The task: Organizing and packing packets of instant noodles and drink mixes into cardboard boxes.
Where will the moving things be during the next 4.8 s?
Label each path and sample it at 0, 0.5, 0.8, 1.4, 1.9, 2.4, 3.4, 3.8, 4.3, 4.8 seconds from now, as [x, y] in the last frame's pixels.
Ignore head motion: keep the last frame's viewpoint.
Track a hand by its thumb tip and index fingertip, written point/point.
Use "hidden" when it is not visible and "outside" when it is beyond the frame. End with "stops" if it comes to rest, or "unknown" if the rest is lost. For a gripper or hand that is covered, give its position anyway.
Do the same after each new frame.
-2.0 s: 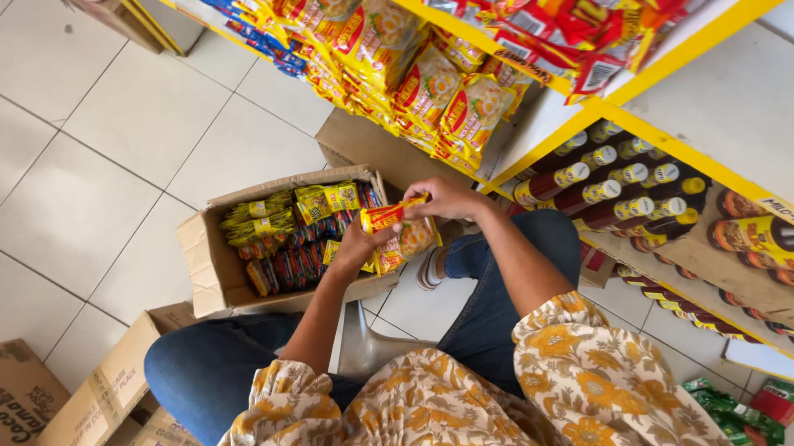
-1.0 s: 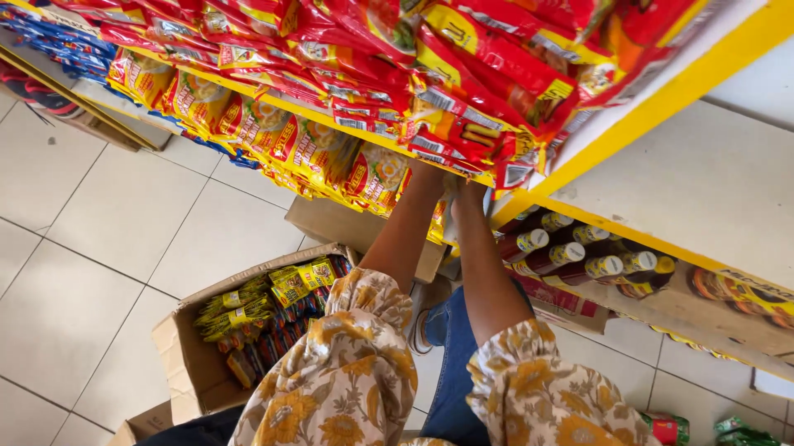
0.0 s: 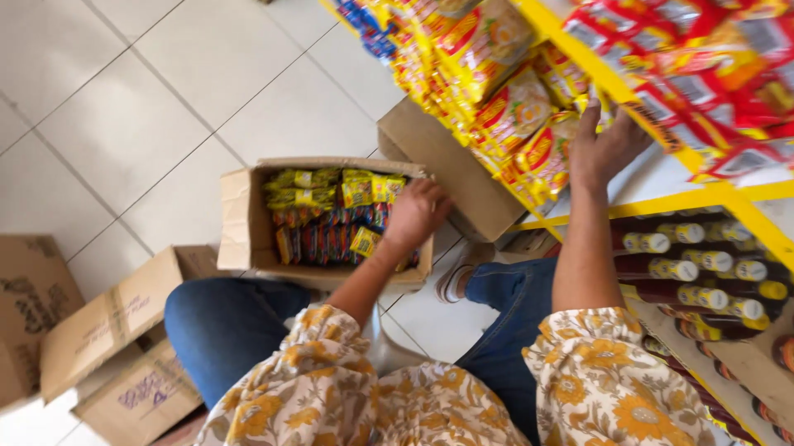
open cardboard box of packets: [337, 221] [323, 238] [334, 240] [339, 236] stops
small stack of yellow noodle packets: [598, 109] [623, 135] stops
yellow Payless instant mami packet: hidden hidden hidden hidden [319, 198] [319, 198] [388, 220] [432, 213] [454, 227] [439, 246]
yellow Payless instant mami packet: hidden hidden hidden hidden [304, 198] [304, 198] [324, 206] [394, 226] [435, 299] [435, 299]
banded bundles of yellow seasoning sachets: [301, 190] [301, 190] [301, 190] [298, 207] [316, 228] [381, 256] [379, 263] stops
left hand: [449, 201]/[442, 199] [295, 260]/[294, 256] [305, 263]/[305, 251] [309, 258]/[305, 250] [316, 246]/[308, 256] [311, 239]/[304, 240] [338, 220]/[326, 224] [390, 202]/[392, 202] [418, 232]/[406, 216] [425, 238]/[425, 235]
right hand: [593, 103]/[615, 93] [392, 214]/[390, 209] [398, 228]/[400, 226] [322, 234]/[315, 194] [350, 244]/[335, 197] [389, 273]/[388, 239] [391, 221]/[386, 209] [431, 212]/[430, 199] [454, 230]/[451, 213] [447, 242]/[445, 222]

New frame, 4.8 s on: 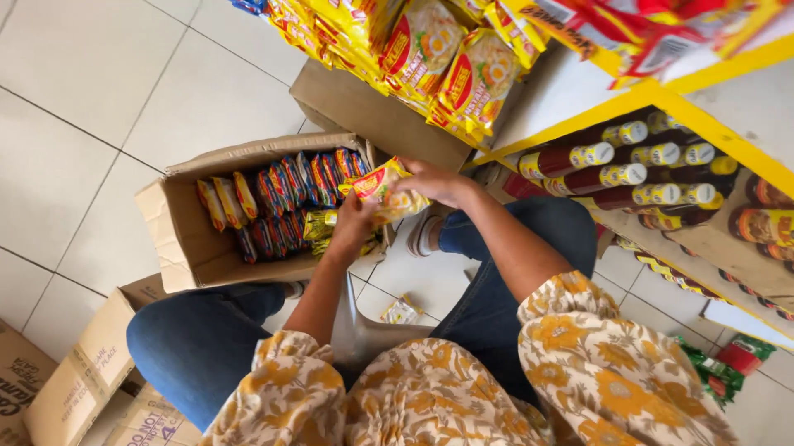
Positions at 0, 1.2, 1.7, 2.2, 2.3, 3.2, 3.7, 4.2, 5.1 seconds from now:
yellow Payless instant mami packet: [388, 192] [386, 171] [374, 197] [400, 217] [398, 215] [451, 205] hidden hidden hidden
yellow Payless instant mami packet: [399, 312] hidden [461, 214] [452, 232] [452, 230] [464, 207] hidden hidden hidden
yellow Payless instant mami packet: [211, 204] [211, 204] [211, 204] [211, 204] [211, 204] [211, 204] [211, 204] [211, 204] [228, 216]
left hand: [372, 189]/[372, 186] [394, 175]/[375, 165] [379, 198]/[367, 184] [425, 221]/[420, 206] [421, 217]/[415, 203] [448, 198]/[437, 189] outside/[476, 16] outside/[528, 15] [244, 227]/[247, 221]
right hand: [394, 186]/[388, 166] [425, 275]/[431, 275] [465, 223]/[470, 212] [458, 205]/[451, 185] [454, 198]/[454, 176] [464, 186]/[462, 174] [518, 168]/[514, 160] [520, 169]/[520, 160] [288, 242]/[296, 240]

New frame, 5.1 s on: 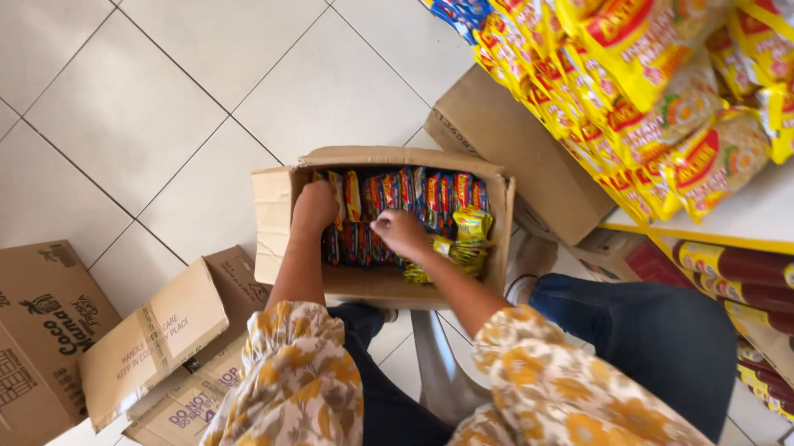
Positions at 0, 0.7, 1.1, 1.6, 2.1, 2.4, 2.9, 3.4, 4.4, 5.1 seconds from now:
yellow Payless instant mami packet: [352, 197] [406, 202] [534, 225] [545, 198] [552, 233] [576, 238] [680, 156] [663, 69] [744, 44] [744, 44]
yellow Payless instant mami packet: [336, 198] [336, 198] [342, 200] [350, 201] [466, 203] [538, 233] [624, 151] [609, 78] hidden hidden
yellow Payless instant mami packet: [319, 183] [311, 174] [312, 176] [310, 181] [342, 184] [342, 184] [342, 184] [342, 184] [342, 184] [344, 170]
left hand: [330, 199]/[333, 193] [331, 192]/[328, 198] [341, 182]/[340, 156] [344, 192]/[348, 173] [445, 175]/[441, 185] [493, 188]/[500, 196] [595, 136]/[584, 119] [603, 58]/[527, 88] [510, 140]/[515, 160] [362, 181]/[369, 203]
right hand: [370, 226]/[376, 227] [424, 201]/[429, 207] [560, 188]/[549, 190] [554, 206]/[542, 174] [570, 201]/[557, 190] [590, 206]/[567, 197] [687, 183]/[672, 167] [675, 184]/[661, 169] [629, 178]/[621, 172] [512, 211]/[511, 200]

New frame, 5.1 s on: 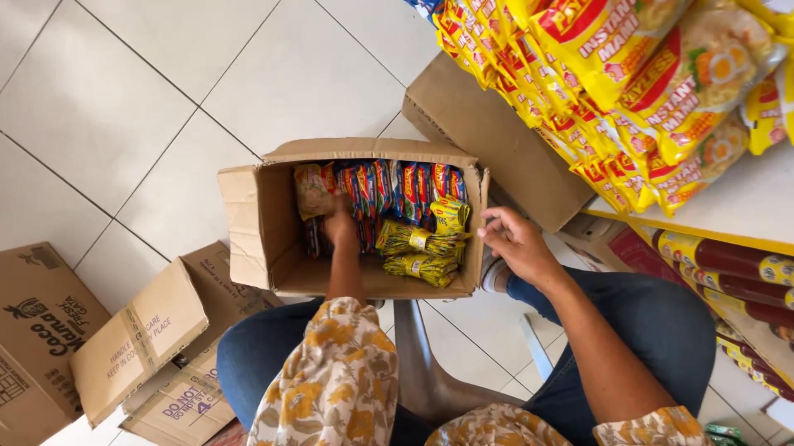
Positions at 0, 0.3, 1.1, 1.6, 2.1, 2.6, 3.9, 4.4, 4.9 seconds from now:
open cardboard box of packets: [366, 219] [366, 219] [341, 228] [359, 246] [345, 241] [386, 247] stops
banded bundles of yellow seasoning sachets: [418, 253] [418, 253] [418, 253] [418, 253] [418, 253] [400, 273] [425, 251] [544, 378] outside
yellow Magic Sarap sachet bundle: hidden hidden hidden [369, 226] [393, 234] [356, 222] [367, 235] [529, 354] outside
left hand: [337, 196]/[346, 217] [340, 202]/[345, 213] [398, 245]/[395, 227] [364, 204]/[358, 204] [400, 225]/[383, 220] [348, 214]/[327, 198] [352, 227]/[355, 208] unknown
right hand: [480, 231]/[480, 218] [477, 228]/[478, 221] [452, 270]/[455, 260] [449, 267]/[459, 234] [462, 273]/[468, 235] [409, 286]/[417, 260] [419, 253]/[431, 213] unknown

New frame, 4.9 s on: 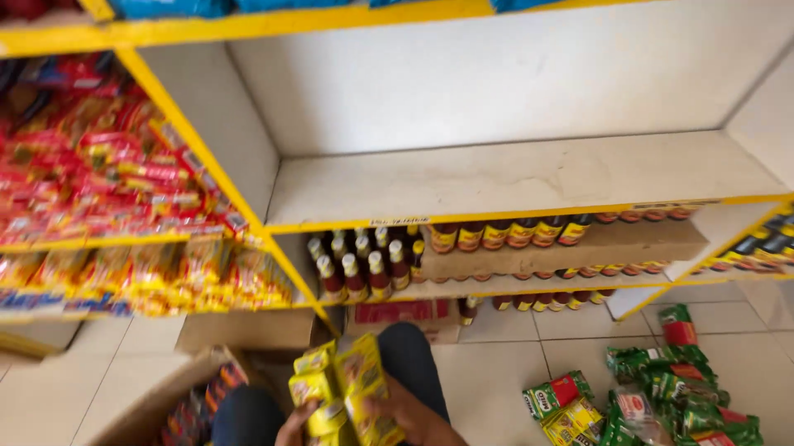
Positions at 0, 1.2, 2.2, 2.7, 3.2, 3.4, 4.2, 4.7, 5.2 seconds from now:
banded bundles of yellow seasoning sachets: [318, 394] hidden hidden [346, 364] [351, 390] [337, 411] [340, 409] [342, 402] [334, 408]
yellow Magic Sarap sachet bundle: [366, 387] hidden hidden hidden [330, 429] [350, 435] [374, 422] [374, 419] [385, 405]

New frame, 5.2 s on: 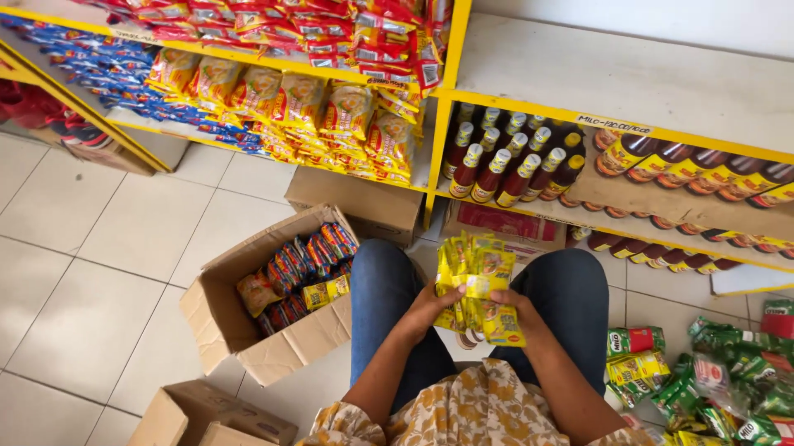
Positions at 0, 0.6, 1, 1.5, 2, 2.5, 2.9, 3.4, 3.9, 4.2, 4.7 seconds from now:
banded bundles of yellow seasoning sachets: [463, 285] [464, 284] [464, 285] [475, 284] [475, 280] [332, 255] [285, 290] [288, 293] [286, 284] [252, 289] [259, 286]
yellow Magic Sarap sachet bundle: [496, 297] [491, 297] [492, 297] [501, 306] [506, 301] [365, 273] [297, 294] [298, 294] [293, 289] [259, 288] [276, 280]
yellow Magic Sarap sachet bundle: [326, 292] [326, 292] [326, 292] [326, 292] [326, 292] [326, 292] hidden hidden hidden [298, 285] [297, 272]
left hand: [464, 288]/[462, 271] [458, 279]/[458, 280] [456, 277]/[458, 278] [452, 278]/[457, 270] [459, 284]/[454, 277] [331, 282]/[333, 257] [297, 303]/[279, 294] [294, 301]/[273, 300] [297, 296]/[277, 279] [258, 292]/[245, 289] [276, 280]/[231, 283]
right hand: [497, 293]/[473, 285] [489, 293]/[469, 288] [491, 292]/[471, 287] [496, 304]/[469, 290] [503, 295]/[482, 279] [356, 250]/[347, 235] [280, 281]/[287, 263] [282, 292]/[289, 273] [290, 276]/[294, 275] [295, 289]/[304, 275] [285, 287]/[291, 275]

